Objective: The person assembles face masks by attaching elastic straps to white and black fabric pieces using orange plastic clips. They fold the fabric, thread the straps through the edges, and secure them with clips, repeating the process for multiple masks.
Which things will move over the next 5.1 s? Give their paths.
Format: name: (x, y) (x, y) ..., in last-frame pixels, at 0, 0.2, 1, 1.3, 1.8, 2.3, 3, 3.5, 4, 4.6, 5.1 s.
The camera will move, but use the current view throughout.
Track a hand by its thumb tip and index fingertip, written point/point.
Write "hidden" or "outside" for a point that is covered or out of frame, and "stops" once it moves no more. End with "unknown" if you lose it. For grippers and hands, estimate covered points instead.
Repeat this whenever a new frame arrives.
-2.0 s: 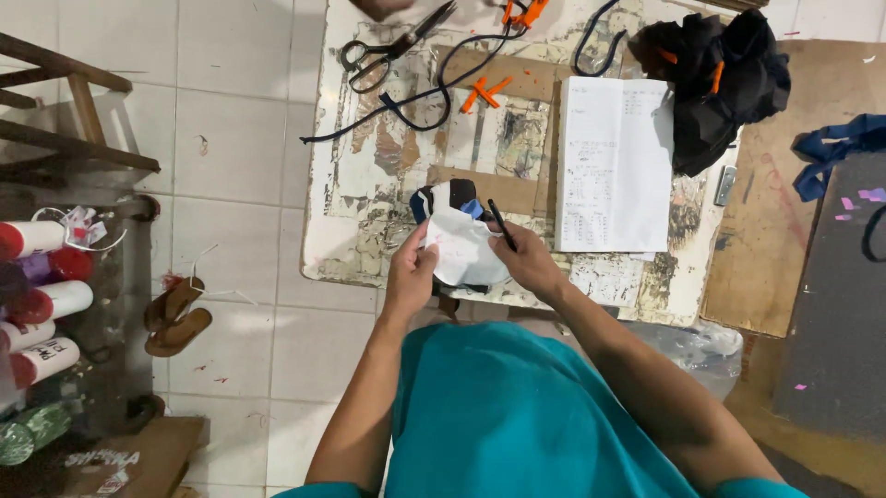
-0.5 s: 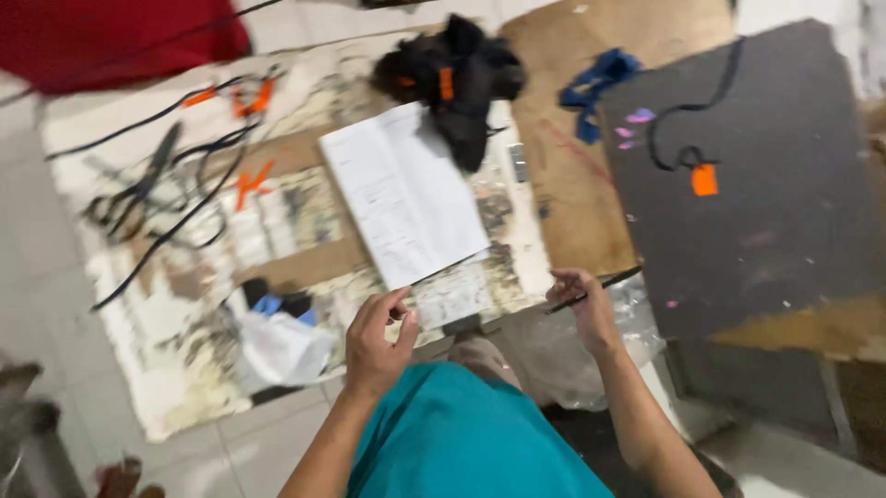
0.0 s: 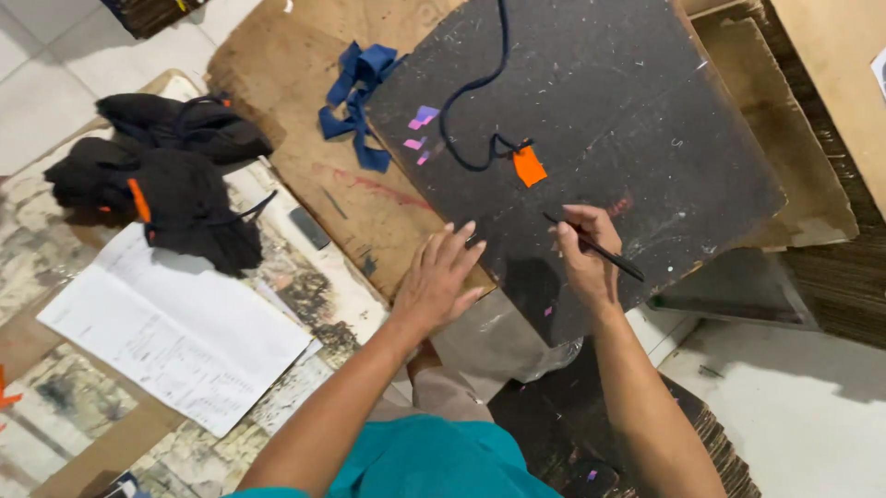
black pen: (598, 249) (588, 204) (579, 182) (579, 182) (576, 182) (574, 181) (576, 182) (579, 178) (581, 176) (583, 173) (577, 179)
left hand: (477, 292)/(481, 247) (511, 235)/(520, 187) (516, 213)/(534, 174) stops
right hand: (563, 224)/(563, 214) (551, 188)/(549, 183) (541, 176)/(537, 174) (540, 177)/(536, 175) (540, 174)/(535, 172) (539, 174)/(534, 172) (541, 173)/(536, 170) (544, 170)/(539, 167) (546, 167)/(543, 165) (547, 166)/(544, 165) (540, 175)/(535, 176)

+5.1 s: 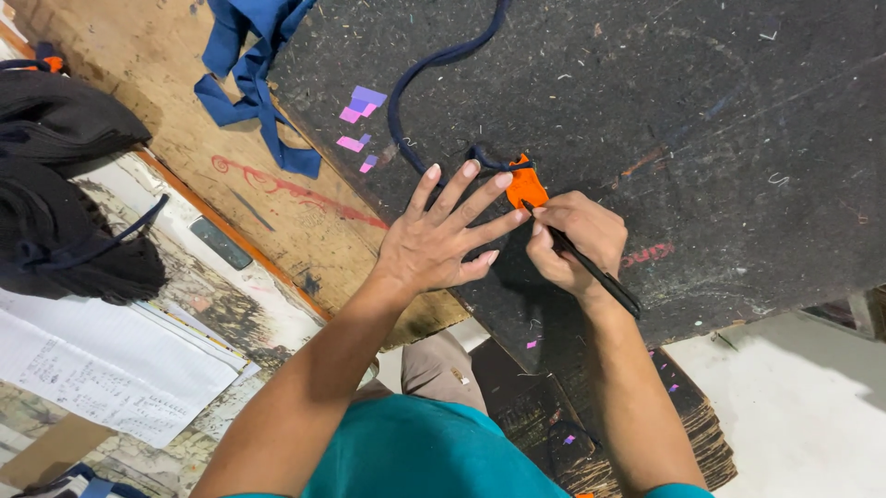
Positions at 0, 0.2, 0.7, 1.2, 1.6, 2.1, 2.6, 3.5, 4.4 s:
black pen: (584, 260) (584, 261) (586, 260) (612, 261) (649, 273) (363, 403) (188, 347) (112, 361) (112, 361)
navy cord with orange tag: (399, 138) (399, 138) (399, 138) (399, 138) (399, 138) (399, 138) (399, 138) (405, 130) outside
left hand: (499, 246)/(530, 210) (499, 246)/(530, 210) (498, 246)/(529, 209) (501, 246)/(533, 209) (480, 273)/(514, 239) outside/(242, 497) outside outside outside
right hand: (536, 217)/(529, 216) (536, 215)/(530, 217) (542, 213)/(533, 212) (565, 214)/(564, 209) (599, 234)/(596, 218) (348, 441)/(368, 440) (196, 404)/(217, 384) (428, 214)/(436, 185) outside

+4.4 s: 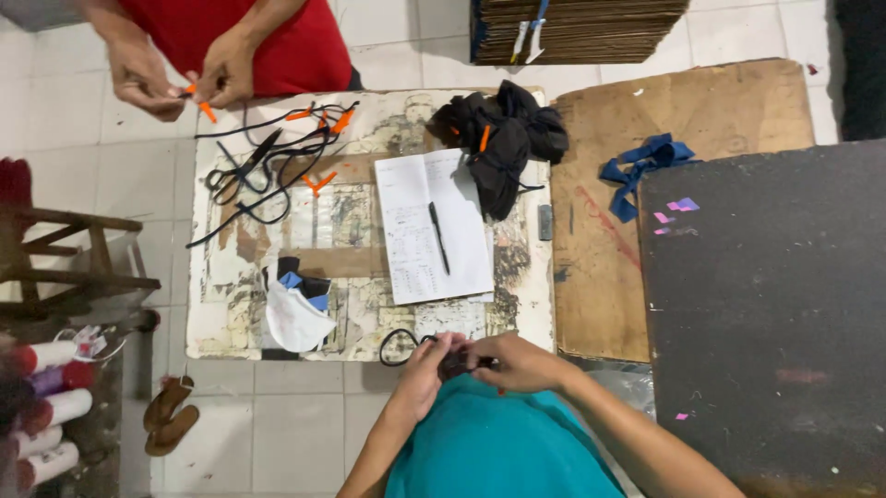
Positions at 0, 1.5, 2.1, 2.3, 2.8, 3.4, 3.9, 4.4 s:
navy cord with orange tag: (408, 349) (435, 294) stops
white fabric piece: (296, 321) (312, 288) (273, 271) stops
light blue fabric strip: (302, 288) (288, 306) (289, 301) (294, 298) (278, 292) (284, 300) (274, 296) (262, 292)
stack of black and white fabric pieces: (296, 284) (296, 284) (270, 299) (275, 302) (278, 305) (261, 314) (223, 314) (203, 317)
left hand: (447, 336)/(466, 339) (249, 323)/(251, 315) (272, 333)/(273, 334) (275, 319)/(260, 302) (280, 321)/(270, 305) (275, 334)/(262, 322) (245, 319)/(240, 319) (244, 316)/(251, 313)
right hand: (470, 371)/(473, 373) (305, 281)/(304, 276) (299, 316)/(306, 322) (300, 306)/(302, 317) (279, 295)/(286, 293) (293, 329)/(305, 317) (295, 321)/(297, 313) (260, 313)/(260, 302)

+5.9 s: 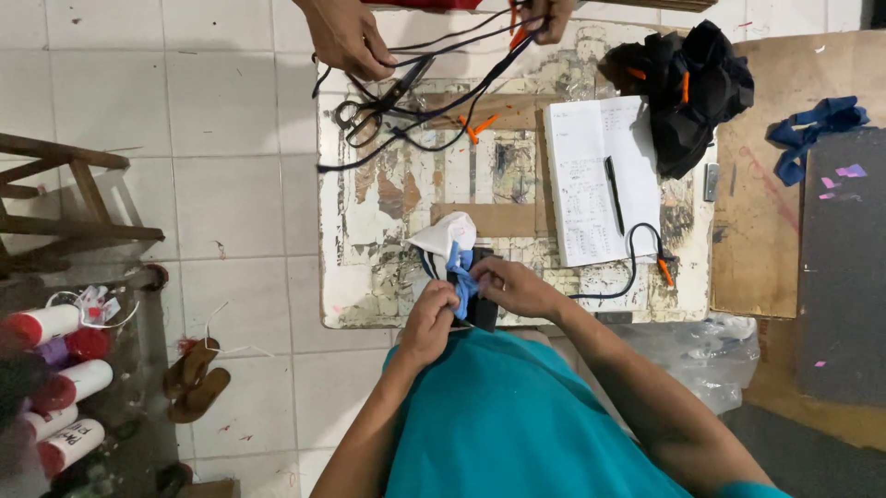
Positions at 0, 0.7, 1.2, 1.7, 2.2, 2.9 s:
white fabric piece: (446, 235) (446, 235) (363, 247) stops
light blue fabric strip: (462, 279) (474, 275) (473, 274) (509, 267) stops
stack of black and white fabric pieces: (472, 290) (472, 290) (472, 290) (456, 264) (464, 268) (450, 279)
left hand: (451, 305)/(455, 310) (445, 303)/(432, 293) (357, 287)/(346, 285) (489, 284)/(486, 249) (464, 288)/(450, 250) (420, 308)/(406, 281)
right hand: (482, 283)/(473, 275) (512, 263)/(506, 260) (525, 288)/(525, 263) (470, 314)/(460, 288) (473, 323)/(470, 270) (460, 315)/(470, 291)

